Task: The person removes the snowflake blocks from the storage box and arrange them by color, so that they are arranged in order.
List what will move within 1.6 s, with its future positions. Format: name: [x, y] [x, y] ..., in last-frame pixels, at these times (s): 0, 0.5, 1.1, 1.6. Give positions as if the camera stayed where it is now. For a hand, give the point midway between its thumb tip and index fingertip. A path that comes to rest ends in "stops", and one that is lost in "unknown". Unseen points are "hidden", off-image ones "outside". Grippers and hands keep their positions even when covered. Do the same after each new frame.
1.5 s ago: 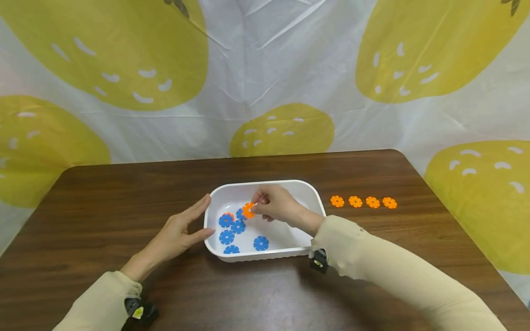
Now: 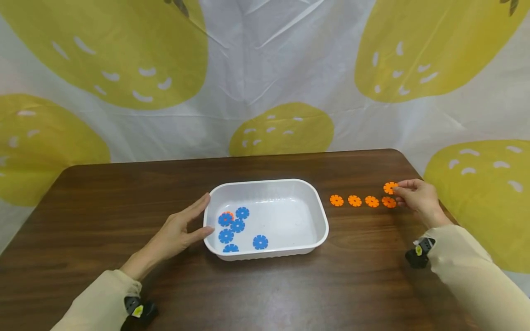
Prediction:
orange snowflake block: [391, 188] [405, 198] stops
right hand: [390, 187] [400, 197] [401, 202] [403, 203]

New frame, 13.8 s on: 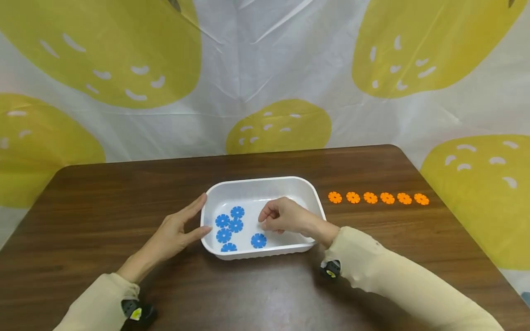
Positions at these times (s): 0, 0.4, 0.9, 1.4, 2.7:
blue snowflake block: [258, 241] [258, 241] [258, 241] [259, 240] [263, 226]
right hand: [265, 223] [261, 232] [261, 235] [262, 235] [267, 219]

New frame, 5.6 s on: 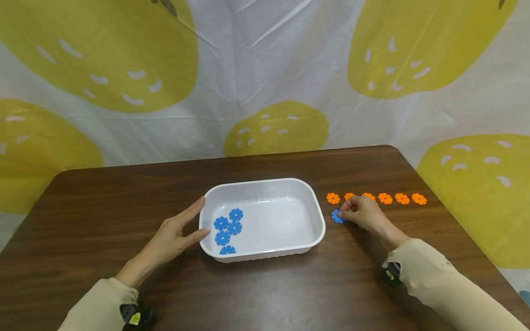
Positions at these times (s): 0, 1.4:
right hand: [339, 211] [286, 203]

